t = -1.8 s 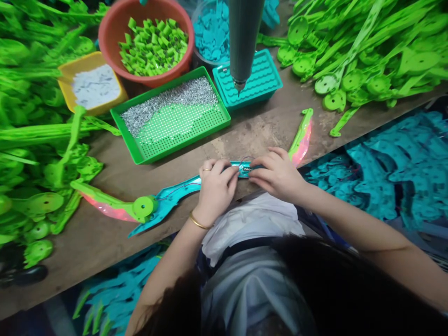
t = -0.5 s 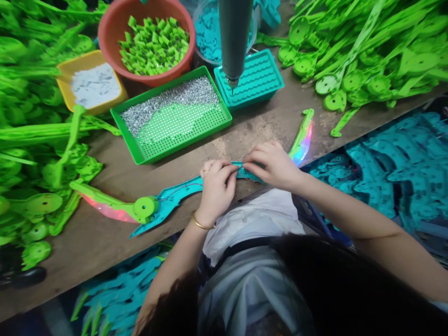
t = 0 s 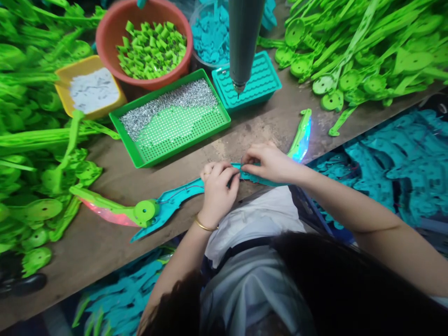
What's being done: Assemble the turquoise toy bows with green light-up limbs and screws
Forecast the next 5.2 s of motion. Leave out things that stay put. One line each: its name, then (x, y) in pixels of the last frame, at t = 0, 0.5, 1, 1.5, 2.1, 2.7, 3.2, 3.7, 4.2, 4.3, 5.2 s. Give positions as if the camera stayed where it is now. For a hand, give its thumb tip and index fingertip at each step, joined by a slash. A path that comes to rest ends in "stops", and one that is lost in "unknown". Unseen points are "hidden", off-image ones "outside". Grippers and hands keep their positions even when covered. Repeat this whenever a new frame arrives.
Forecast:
left hand: (239, 174)/(240, 174) (239, 175)/(241, 176) (239, 175)/(241, 176) (239, 174)/(242, 171) (240, 173)/(243, 171) (241, 172)/(243, 171) (241, 172)/(243, 171) (240, 172)/(242, 171) (239, 172)/(244, 169) (240, 172)/(244, 169) (251, 180)/(255, 170)
right hand: (243, 168)/(245, 166) (248, 160)/(244, 159) (251, 172)/(247, 163) (249, 163)/(250, 164) (252, 165)/(251, 167) (253, 177)/(251, 169) (260, 179)/(259, 179) (262, 177)/(256, 177) (262, 165)/(262, 164) (262, 167)/(264, 167) (264, 174)/(266, 177)

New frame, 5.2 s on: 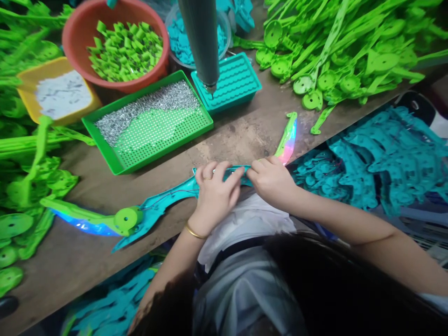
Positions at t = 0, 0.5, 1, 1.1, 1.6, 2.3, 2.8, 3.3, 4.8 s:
left hand: (236, 182)/(240, 171) (243, 184)/(244, 174) (241, 185)/(245, 174) (241, 185)/(245, 172) (244, 187)/(244, 174) (246, 189)/(238, 178) (231, 187)/(229, 177) (229, 186)/(231, 181) (232, 190)/(237, 182)
right hand: (249, 175)/(252, 178) (253, 180)/(254, 183) (252, 186)/(252, 188) (251, 186)/(251, 188) (255, 188)/(255, 189) (241, 184)/(242, 183) (235, 181)/(234, 179) (243, 180)/(244, 183) (231, 173)/(228, 175)

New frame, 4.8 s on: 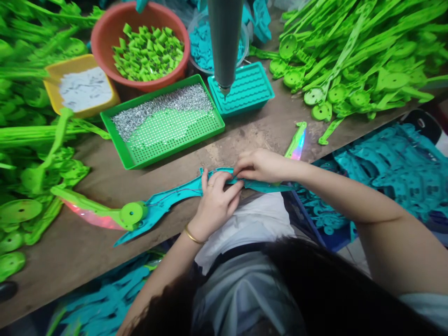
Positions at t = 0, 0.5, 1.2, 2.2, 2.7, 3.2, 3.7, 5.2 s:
left hand: (238, 193)/(243, 185) (239, 194)/(242, 184) (235, 194)/(236, 180) (238, 191)/(237, 178) (253, 190)/(249, 176) (244, 189)/(248, 176) (244, 185)/(248, 170) (232, 175)/(232, 175)
right hand: (239, 176)/(235, 178) (242, 171)/(240, 173) (238, 168)/(236, 169) (256, 180)/(251, 178) (254, 179)/(252, 178) (252, 177)/(251, 176) (256, 179)/(254, 176) (238, 172)/(239, 172)

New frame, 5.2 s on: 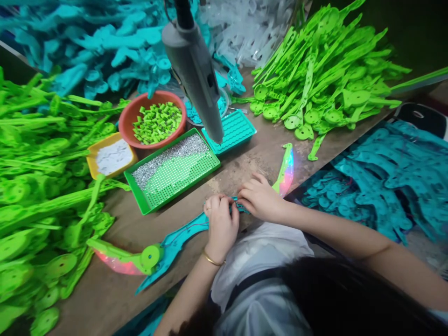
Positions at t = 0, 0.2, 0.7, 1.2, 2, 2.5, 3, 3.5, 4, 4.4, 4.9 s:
left hand: (234, 205)/(234, 204) (233, 205)/(236, 202) (247, 211)/(244, 200) (246, 209)/(243, 200) (237, 211)/(238, 203) (238, 215)/(237, 202) (248, 214)/(248, 201) (250, 214)/(248, 203) (251, 215)/(250, 201) (250, 215)/(250, 200) (242, 214)/(239, 201)
right hand: (239, 201)/(240, 200) (245, 201)/(245, 201) (253, 202)/(254, 203) (255, 204)/(254, 202) (250, 206)/(250, 200) (256, 206)/(256, 205) (254, 203)/(254, 203) (267, 202)/(259, 201) (260, 202)/(258, 193) (258, 201)/(256, 197) (255, 203)/(255, 203)

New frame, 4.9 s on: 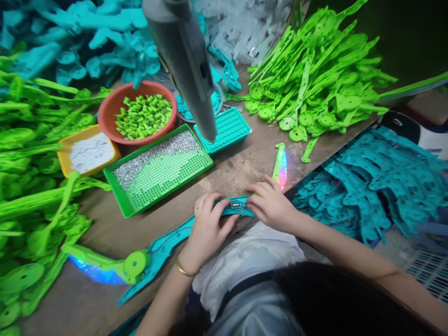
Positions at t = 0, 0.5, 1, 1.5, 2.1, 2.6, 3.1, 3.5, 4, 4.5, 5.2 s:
turquoise toy bow with green light-up limbs: (206, 216) (206, 216) (204, 211) (206, 208) (195, 210) (199, 215) (202, 218) (201, 221) (209, 220) (205, 223) (206, 223)
left hand: (234, 216)/(231, 203) (235, 215)/(230, 204) (237, 218)/(230, 204) (200, 245)/(197, 237) (223, 221)/(222, 212) (225, 222)/(221, 211) (225, 221)/(221, 208) (228, 221)/(221, 205) (240, 214)/(237, 202) (240, 215)/(237, 204) (242, 217)/(241, 203)
right hand: (248, 205)/(248, 205) (251, 208)/(249, 206) (250, 206)/(247, 202) (252, 208)/(243, 202) (239, 212)/(233, 209) (229, 216)/(222, 209) (228, 216)/(222, 207) (250, 206)/(247, 202) (248, 205)/(248, 205) (247, 203)/(248, 203) (251, 206)/(250, 207)

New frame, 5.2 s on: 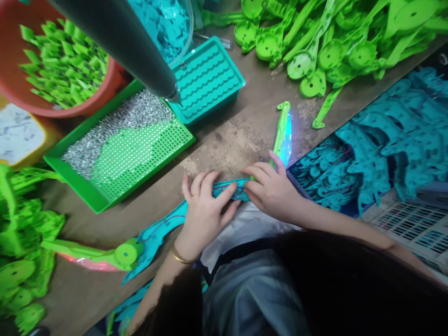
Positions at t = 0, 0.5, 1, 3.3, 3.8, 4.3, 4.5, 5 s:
right hand: (246, 189)/(246, 188) (245, 188)/(244, 185) (250, 191)/(248, 188) (282, 147)/(270, 144) unknown

